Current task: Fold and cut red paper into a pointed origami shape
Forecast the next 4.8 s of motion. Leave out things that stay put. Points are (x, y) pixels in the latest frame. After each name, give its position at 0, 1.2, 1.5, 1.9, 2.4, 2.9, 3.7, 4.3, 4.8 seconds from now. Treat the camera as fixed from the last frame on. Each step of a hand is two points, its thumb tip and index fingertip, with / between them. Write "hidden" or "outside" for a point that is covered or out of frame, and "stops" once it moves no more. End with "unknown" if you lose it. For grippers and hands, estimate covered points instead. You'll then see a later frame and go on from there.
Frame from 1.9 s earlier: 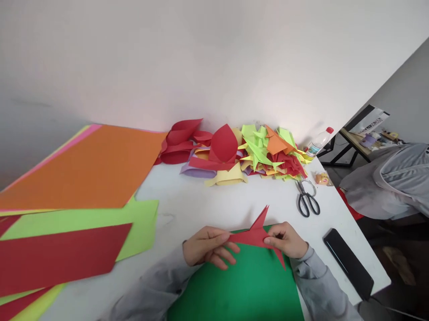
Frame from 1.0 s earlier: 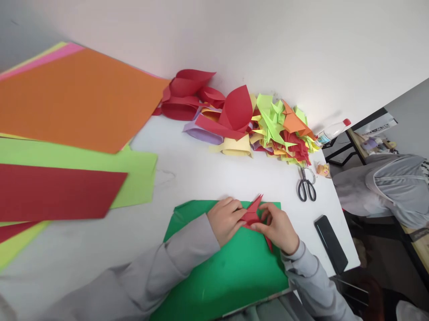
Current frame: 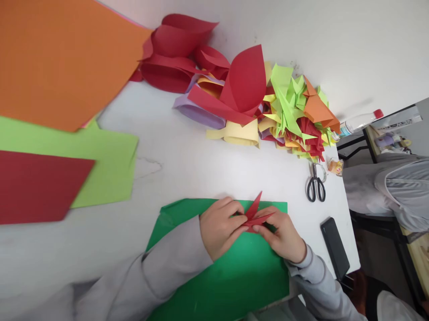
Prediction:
red pointed origami figure: (254, 218) (256, 224) (256, 224) (255, 222) (257, 224) (257, 225) (255, 226) stops
left hand: (246, 221)/(246, 223) (247, 222)/(248, 225) (249, 222)/(246, 226) (246, 222)/(238, 226) (247, 224)/(244, 227) (249, 225)/(243, 236) (243, 234)/(238, 238) (239, 237)/(231, 245) (237, 233)/(235, 238)
right hand: (252, 227)/(249, 227) (262, 231)/(255, 230) (257, 228)/(255, 229) (255, 231)/(257, 227) (256, 228)/(255, 230) (266, 230)/(261, 233) (261, 236)/(253, 233) (261, 236)/(249, 231) (259, 233)/(251, 227)

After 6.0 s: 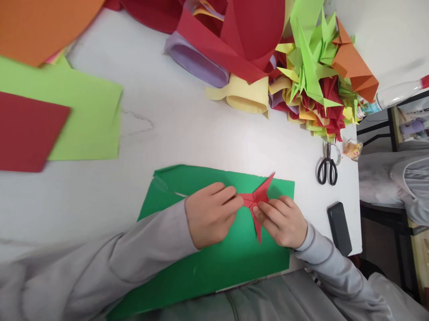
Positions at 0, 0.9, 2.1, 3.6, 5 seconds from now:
left hand: (235, 205)/(234, 213) (239, 211)/(233, 220) (238, 208)/(235, 213) (231, 194)/(229, 197) (250, 245)/(250, 210)
right hand: (261, 215)/(255, 212) (265, 214)/(255, 208) (267, 216)/(259, 204) (268, 220)/(259, 206) (267, 225)/(261, 209)

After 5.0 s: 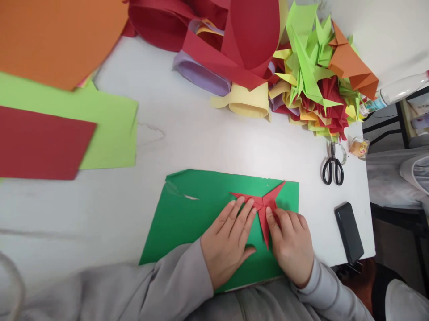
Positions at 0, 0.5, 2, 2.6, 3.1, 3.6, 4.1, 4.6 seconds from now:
left hand: (257, 246)/(255, 212) (259, 240)/(253, 205) (255, 240)/(251, 206) (257, 241)/(251, 206) (254, 229)/(249, 204) (242, 203)/(242, 205) (240, 210)/(244, 200) (248, 220)/(245, 200)
right hand: (273, 226)/(267, 211) (273, 226)/(266, 211) (274, 226)/(266, 212) (274, 226)/(266, 211) (273, 227)/(267, 211) (273, 228)/(265, 212) (268, 224)/(255, 215) (264, 223)/(255, 218)

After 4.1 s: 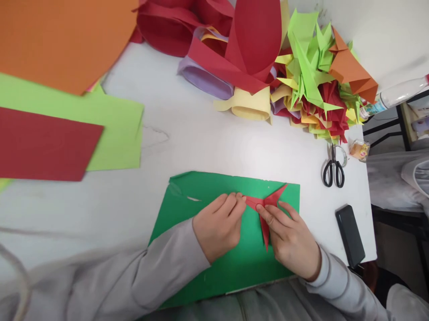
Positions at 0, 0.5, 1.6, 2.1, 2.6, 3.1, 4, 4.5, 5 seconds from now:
left hand: (242, 212)/(246, 202) (249, 222)/(246, 202) (248, 225)/(251, 208) (249, 224)/(252, 208) (249, 223)/(249, 204) (247, 224)/(245, 199) (249, 223)/(245, 199) (251, 223)/(250, 199) (248, 220)/(247, 198)

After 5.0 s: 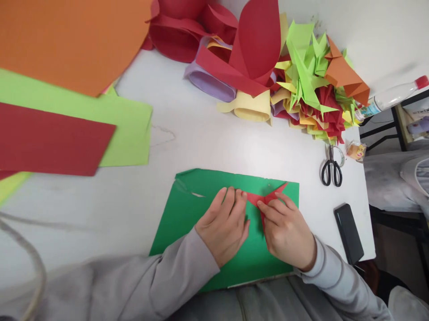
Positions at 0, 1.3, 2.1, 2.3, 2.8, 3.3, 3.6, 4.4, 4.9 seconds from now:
red pointed origami figure: (263, 200) (268, 202) (270, 204) (269, 207) (262, 197) (260, 202) (260, 203) (261, 207) (260, 209)
left hand: (249, 216)/(248, 195) (264, 204)/(254, 196) (265, 208)/(271, 188) (263, 209)/(272, 194) (262, 202)/(247, 206) (258, 206)/(249, 211) (257, 211)/(254, 212) (263, 217)/(256, 214) (265, 214)/(252, 216)
right hand: (264, 221)/(258, 218) (274, 221)/(267, 209) (272, 210)/(279, 212) (269, 215)/(278, 212) (259, 207)/(260, 206) (264, 210)/(264, 216) (273, 203)/(274, 212) (268, 211)/(280, 217) (267, 217)/(279, 219)

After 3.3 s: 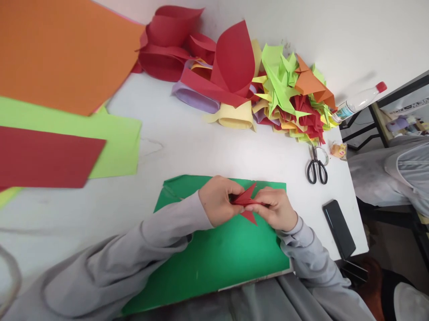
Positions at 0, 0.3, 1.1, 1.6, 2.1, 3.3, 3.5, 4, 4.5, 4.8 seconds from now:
red pointed origami figure: (245, 202) (245, 203) (247, 206) (245, 208) (251, 205) (255, 199) (256, 195) (253, 197) stops
left hand: (245, 206)/(236, 212) (244, 211)/(240, 212) (248, 216)/(242, 214) (251, 213)/(239, 216) (249, 210)/(236, 216) (260, 198)/(255, 200) (257, 186)/(249, 192) (244, 171)/(245, 171) (238, 167)/(240, 167) (235, 166)/(238, 167)
right hand: (247, 207)/(251, 215) (256, 200)/(260, 211) (251, 207)/(266, 214) (250, 213)/(264, 217) (250, 209)/(261, 215) (255, 205)/(264, 220) (257, 202)/(267, 219) (254, 204)/(268, 221) stops

